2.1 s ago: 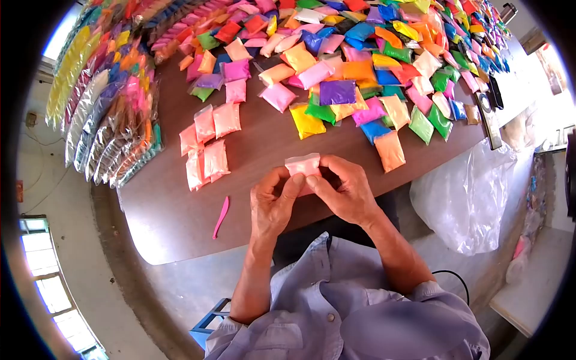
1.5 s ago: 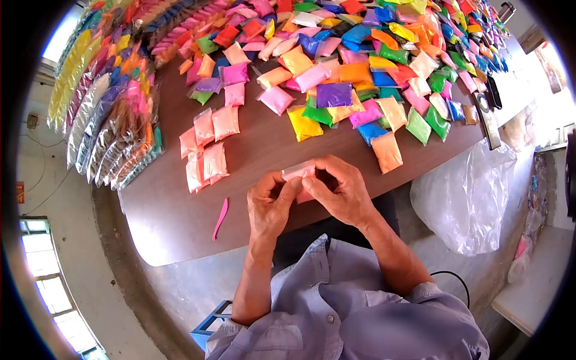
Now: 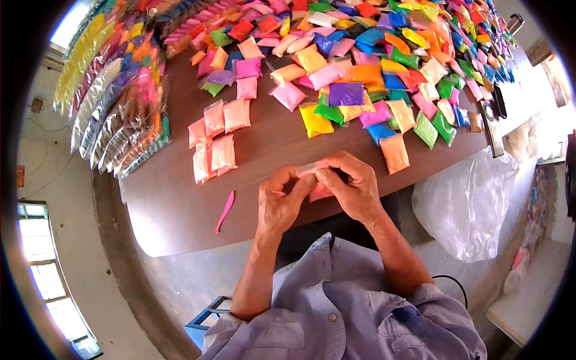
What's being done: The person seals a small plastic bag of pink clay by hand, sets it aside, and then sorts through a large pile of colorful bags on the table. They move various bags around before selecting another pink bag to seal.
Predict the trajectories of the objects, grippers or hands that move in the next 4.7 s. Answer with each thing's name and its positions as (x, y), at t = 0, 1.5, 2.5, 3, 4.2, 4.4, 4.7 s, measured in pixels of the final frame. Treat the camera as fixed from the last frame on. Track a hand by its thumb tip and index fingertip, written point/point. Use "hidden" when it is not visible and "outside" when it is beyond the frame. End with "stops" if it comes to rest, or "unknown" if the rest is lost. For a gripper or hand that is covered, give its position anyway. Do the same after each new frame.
pink plastic knife tool: (225, 211) (229, 208) (290, 170) (312, 170) (299, 179) (303, 193) (295, 175)
left hand: (312, 176)/(310, 178) (225, 213)/(221, 213) (286, 172)/(283, 169) (306, 166)/(304, 165) (290, 181)/(290, 181) (295, 196)/(295, 196) (290, 176)/(288, 175)
right hand: (320, 173)/(317, 167) (314, 195)/(312, 175) (315, 209)/(312, 188) (315, 207)/(311, 185) (314, 203)/(318, 194) stops

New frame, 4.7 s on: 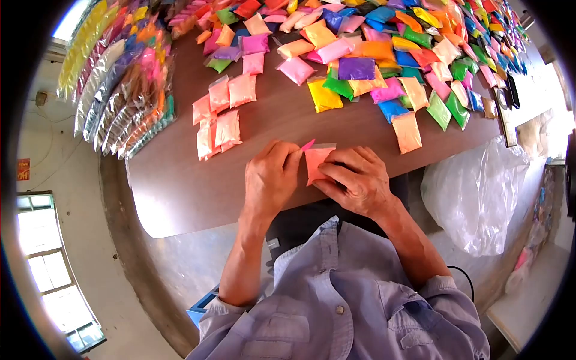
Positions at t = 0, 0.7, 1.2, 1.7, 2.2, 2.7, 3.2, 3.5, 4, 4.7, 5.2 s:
salmon pink clay bag: (318, 163) (317, 164) (313, 163) (313, 163) (312, 166) (312, 164) (310, 164) (314, 165) (312, 168) (310, 157) (309, 155)
pink plastic knife tool: (301, 149) (298, 144) (307, 172) (308, 173) (299, 174) (287, 170) (289, 157) (310, 166) (278, 170) (274, 168) (290, 154)
left hand: (296, 151)/(294, 150) (291, 147)/(289, 148) (301, 176)/(299, 177) (301, 179)/(301, 180) (294, 178)/(291, 180) (283, 175)/(281, 175) (285, 160)/(283, 162) (302, 170)/(302, 169) (274, 173)/(273, 174) (272, 173)/(270, 173) (284, 161)/(283, 163)
right hand: (320, 182)/(324, 171) (326, 176)/(328, 169) (319, 172)/(320, 158) (320, 171)/(325, 163) (317, 173)/(335, 172) (317, 172)/(337, 172) (321, 170)/(336, 172) (324, 169)/(334, 169) (327, 173)/(336, 166) (315, 184)/(314, 173) (321, 173)/(320, 166)

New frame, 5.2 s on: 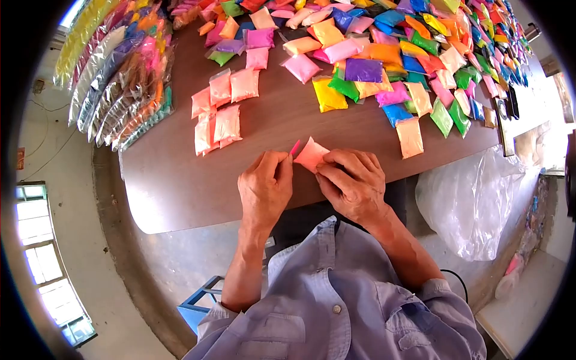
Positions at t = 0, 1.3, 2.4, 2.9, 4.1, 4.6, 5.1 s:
salmon pink clay bag: (311, 156) (314, 156) (301, 122) (258, 126) (254, 121) stops
pink plastic knife tool: (292, 153) (301, 155) (230, 172) (232, 172) (240, 183) (239, 189) (239, 189)
left hand: (286, 160)/(284, 162) (298, 159)/(294, 161) (223, 178)/(221, 179) (223, 179)/(220, 180) (238, 185)/(233, 182) (344, 200)/(328, 151) (405, 215)/(383, 150)
right hand: (323, 174)/(323, 168) (324, 175)/(326, 170) (294, 133)/(294, 120) (258, 145)/(255, 134) (283, 182)/(286, 172) (316, 198)/(314, 181) (343, 197)/(340, 181)

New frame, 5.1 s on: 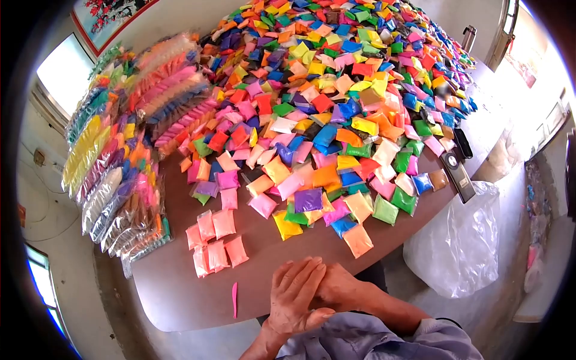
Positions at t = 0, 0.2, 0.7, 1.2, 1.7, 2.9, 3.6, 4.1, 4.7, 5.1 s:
pale peach clay bag: hidden hidden hidden hidden hidden hidden (239, 102) (231, 118) hidden hidden
left hand: (340, 309)/(320, 269) (337, 298)/(318, 260) (293, 236)/(287, 219) (260, 148)/(254, 142) (245, 94)/(232, 91) (239, 97)/(233, 96) (233, 100)/(234, 107) (227, 120)/(227, 120) (246, 97)/(228, 97) (277, 89)/(268, 78)
right hand: (304, 300)/(300, 291) (314, 290)/(309, 282) (337, 213)/(331, 202) (312, 153)/(311, 147) stops

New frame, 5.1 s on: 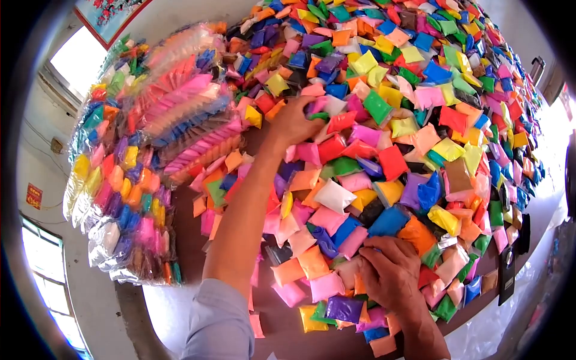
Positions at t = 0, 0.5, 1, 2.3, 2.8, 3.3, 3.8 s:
hot pink clay bag: (364, 136) (371, 145) (345, 159) (341, 158) stops
left hand: (327, 124)/(316, 101) (371, 173)/(362, 135) (335, 194)/(336, 166) (359, 152)/(352, 134) (426, 139)/(428, 132) (383, 112)/(387, 93) (322, 102)/(323, 85)

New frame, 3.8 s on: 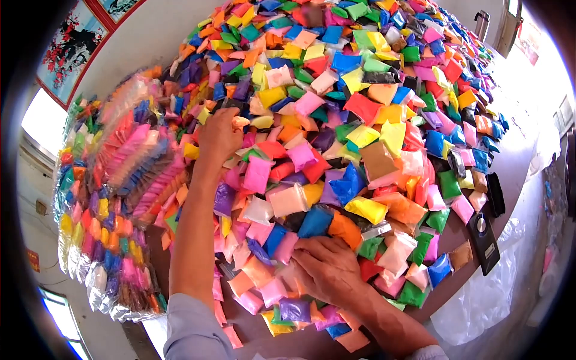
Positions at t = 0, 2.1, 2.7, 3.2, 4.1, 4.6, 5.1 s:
bright orange clay bag: (345, 229) (345, 229) (345, 229) (345, 229) (345, 229) (337, 251) (335, 257)
left hand: (238, 125)/(237, 110) (249, 138)/(244, 127) (378, 182)/(370, 175) (370, 168)/(364, 161) (228, 293)/(223, 287) outside outside
right hand: (298, 264)/(297, 256) (302, 261)/(298, 258) (299, 261)/(295, 252) (298, 262)/(296, 255) (295, 261)/(296, 256) (285, 288)/(286, 276) (397, 322)/(398, 318)

